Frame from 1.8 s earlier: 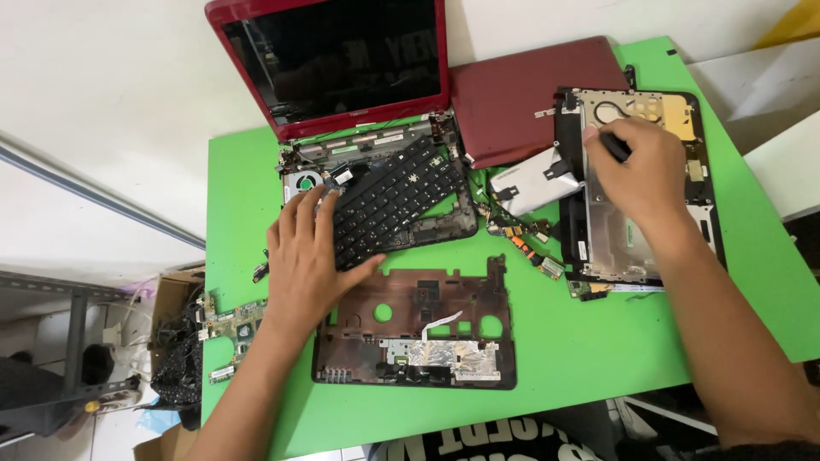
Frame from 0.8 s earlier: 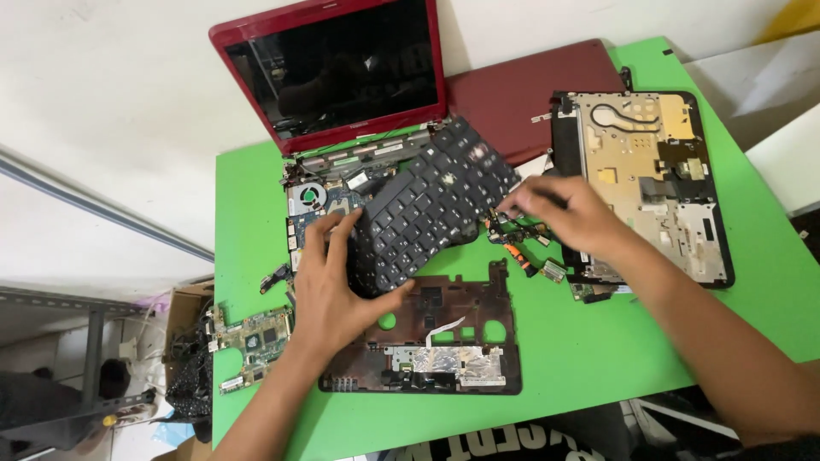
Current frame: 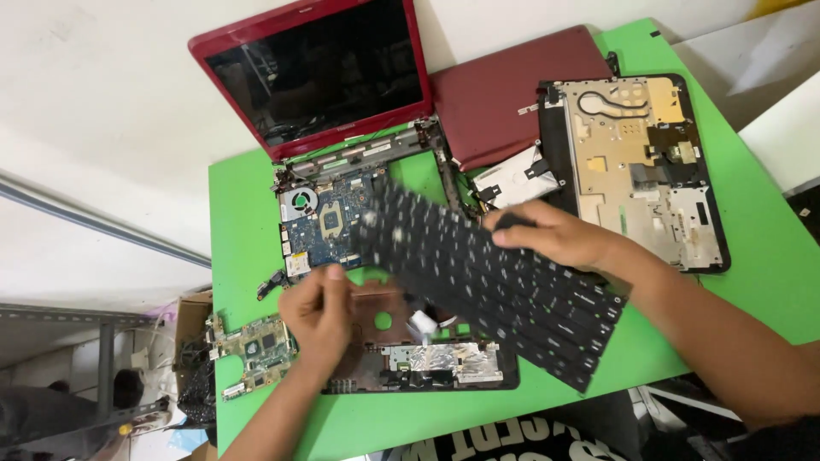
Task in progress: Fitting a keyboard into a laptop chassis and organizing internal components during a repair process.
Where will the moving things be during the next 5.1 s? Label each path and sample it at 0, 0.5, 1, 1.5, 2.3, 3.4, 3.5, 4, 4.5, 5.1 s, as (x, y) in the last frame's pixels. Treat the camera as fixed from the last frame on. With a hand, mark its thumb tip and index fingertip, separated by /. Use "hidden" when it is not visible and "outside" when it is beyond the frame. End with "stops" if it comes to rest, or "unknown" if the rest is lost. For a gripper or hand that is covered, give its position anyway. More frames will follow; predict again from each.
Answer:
black laptop keyboard: (489, 284) (480, 309) (391, 312) (383, 310) (382, 318) (378, 324) (378, 324) (378, 324) (375, 335) (377, 319)
red Toshiba laptop: (351, 138) (351, 138) (351, 138) (351, 138) (351, 138) (335, 172) (336, 185) (364, 221) stops
small black cloth: (515, 223) (500, 257) (503, 204) (490, 247) (491, 239) (437, 85) (453, 117) (480, 214) (482, 224) (467, 228)
left hand: (338, 270)/(357, 301) (445, 319)/(427, 255) (353, 261)/(341, 277) (378, 269)/(373, 251) (418, 295)/(417, 265) (420, 296)/(415, 260) (420, 296)/(415, 261) (422, 307)/(437, 289) (436, 375)/(438, 309) (439, 347)/(439, 290)
right hand: (494, 234)/(481, 239) (471, 276)/(467, 290) (490, 212)/(467, 186) (485, 274)/(470, 251) (476, 249)/(473, 254) (398, 77)/(409, 74) (423, 109)/(426, 100) (471, 213)/(445, 210) (467, 221)/(447, 224) (471, 235)/(437, 217)

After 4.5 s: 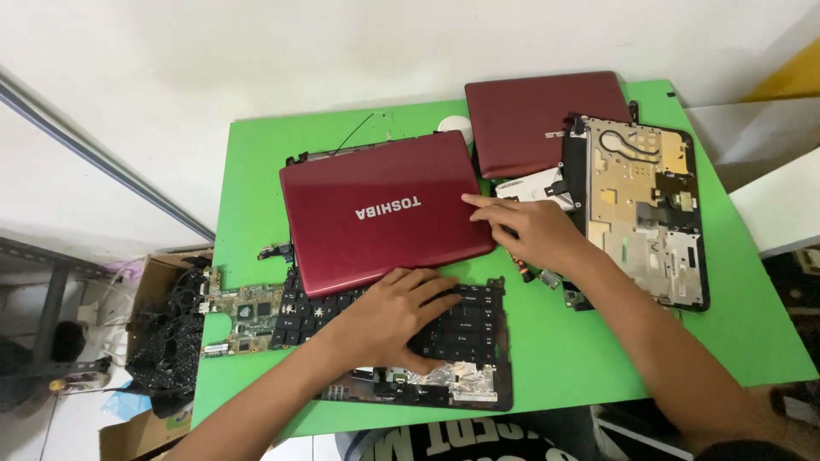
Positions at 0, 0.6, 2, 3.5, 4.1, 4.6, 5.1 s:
black laptop keyboard: (386, 318) (395, 301) (379, 290) (376, 281) (375, 282) (377, 283) (373, 296)
small black cloth: (507, 230) (493, 232) (483, 242) (497, 223) (505, 206) (489, 209) (475, 224)
left hand: (444, 364)/(456, 302) (454, 337)/(465, 282) (443, 316)/(444, 260) (445, 305)/(445, 253) (447, 305)/(444, 252) (447, 305)/(447, 250) (486, 258)/(476, 222)
right hand: (494, 225)/(474, 224) (494, 240)/(468, 215) (496, 240)/(471, 235) (476, 229)/(468, 203) (494, 225)/(513, 186) (489, 224)/(508, 217) (473, 231)/(491, 185)

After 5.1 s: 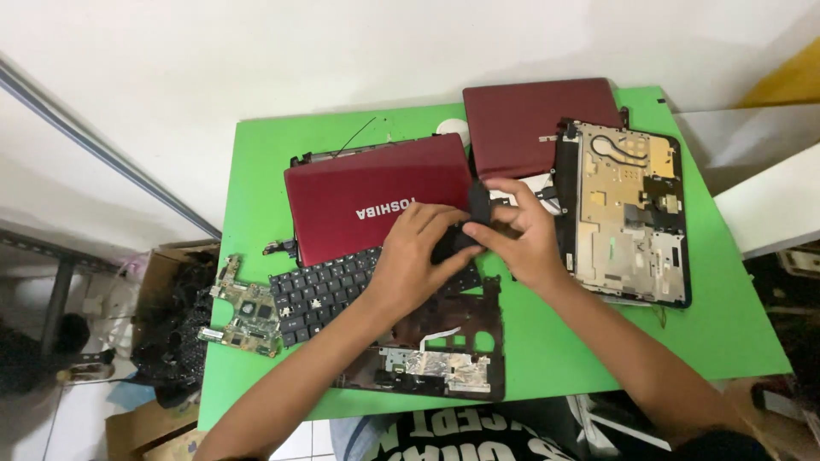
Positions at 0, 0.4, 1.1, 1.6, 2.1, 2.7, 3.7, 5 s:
black laptop keyboard: (375, 289) (375, 289) (375, 289) (375, 289) (375, 289) (375, 289) (383, 265) (383, 265)
small black cloth: (469, 220) (461, 237) (450, 236) (467, 227) (462, 237) (451, 235) (489, 227) (494, 225)
left hand: (478, 252)/(470, 218) (449, 244)/(450, 233) (429, 237)/(443, 221) (456, 253)/(460, 230) (454, 254)/(456, 230) (440, 242)/(449, 222) (433, 294)/(436, 234) (433, 293)/(437, 233)
right hand: (467, 227)/(485, 184) (452, 239)/(440, 225) (456, 243)/(453, 213) (455, 237)/(449, 209) (461, 237)/(451, 217) (460, 237)/(452, 217) (479, 224)/(472, 214) (483, 224)/(478, 213)

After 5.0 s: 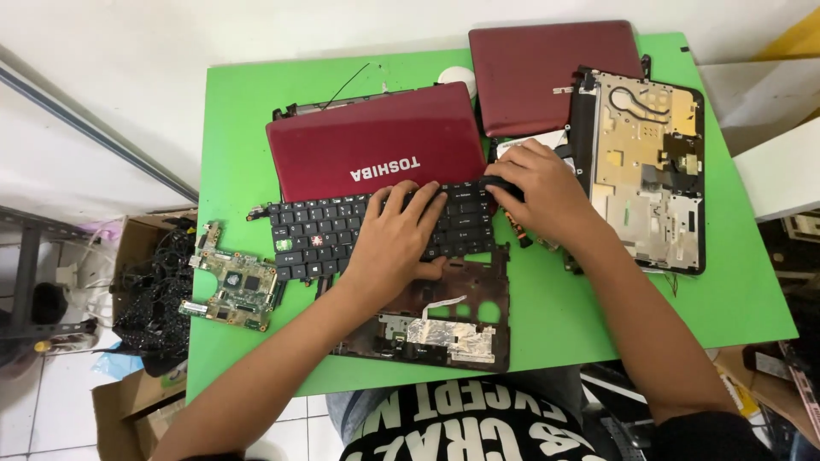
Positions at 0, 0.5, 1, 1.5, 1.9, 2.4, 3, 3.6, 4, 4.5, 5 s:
small black cloth: (502, 187) (492, 185) (492, 195) (495, 197) (498, 207) (502, 194) (505, 206) (497, 218) (503, 218) (495, 220) (493, 223)
right hand: (491, 186)/(485, 174) (480, 182)/(476, 170) (480, 198)/(476, 185) (483, 201)/(480, 189) (484, 215)/(482, 203) (490, 199)/(489, 186) (495, 215)/(491, 206) (486, 225)/(485, 217) (492, 225)/(492, 219) (486, 226)/(485, 217) (483, 227)/(480, 222)

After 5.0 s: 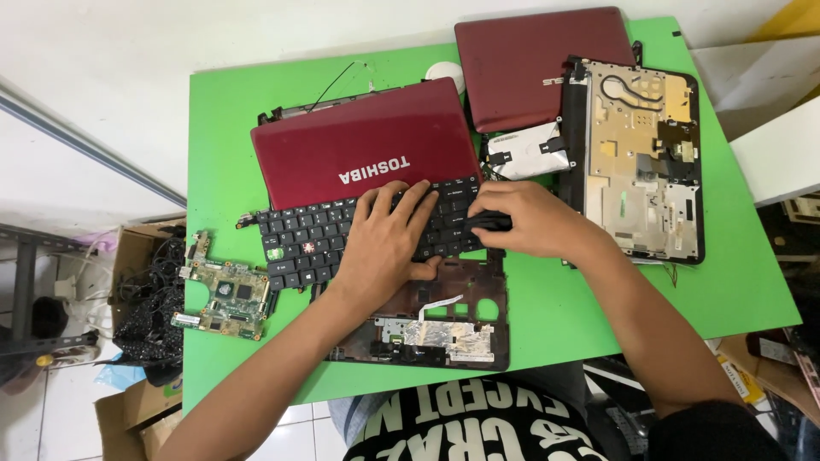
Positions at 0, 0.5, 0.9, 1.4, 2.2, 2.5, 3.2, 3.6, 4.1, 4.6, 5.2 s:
small black cloth: (488, 222) (490, 223) (496, 225) (501, 227) (495, 236) (488, 238) (478, 243) (462, 247) (467, 253) (465, 245) (494, 212)
left hand: (431, 261)/(432, 197) (431, 261)/(432, 196) (431, 263)/(432, 197) (431, 262)/(432, 196) (433, 260)/(433, 195) (433, 261)/(433, 196) (434, 261)/(433, 198) (433, 261)/(433, 198) (433, 259)/(434, 196) (435, 262)/(435, 197) (440, 255)/(449, 194)
right hand: (478, 226)/(475, 221) (479, 231)/(478, 225) (486, 236)/(486, 226) (493, 240)/(491, 232) (487, 252)/(491, 240) (479, 248)/(481, 239) (468, 252)/(469, 239) (452, 253)/(452, 242) (455, 260)/(455, 248) (455, 250)/(455, 238) (477, 217)/(480, 203)

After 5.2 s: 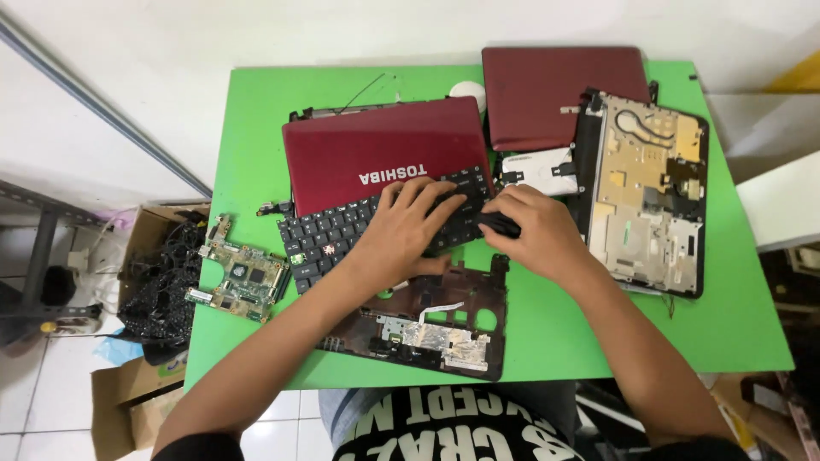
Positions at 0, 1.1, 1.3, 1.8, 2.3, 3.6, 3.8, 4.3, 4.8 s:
small black cloth: (500, 224) (473, 227) (471, 215) (480, 208) (494, 207) (477, 195) (473, 199) (473, 192) (465, 200)
left hand: (444, 259)/(459, 202) (409, 265)/(409, 207) (409, 264)/(407, 207) (409, 260)/(407, 204) (409, 262)/(409, 205) (406, 262)/(409, 204) stops
right hand: (483, 227)/(487, 215) (459, 230)/(456, 220) (456, 216)/(454, 207) (467, 211)/(466, 199) (485, 208)/(481, 198) (472, 200)/(470, 186) (467, 204)/(463, 193) (468, 193)/(469, 180) (454, 199)/(461, 190)

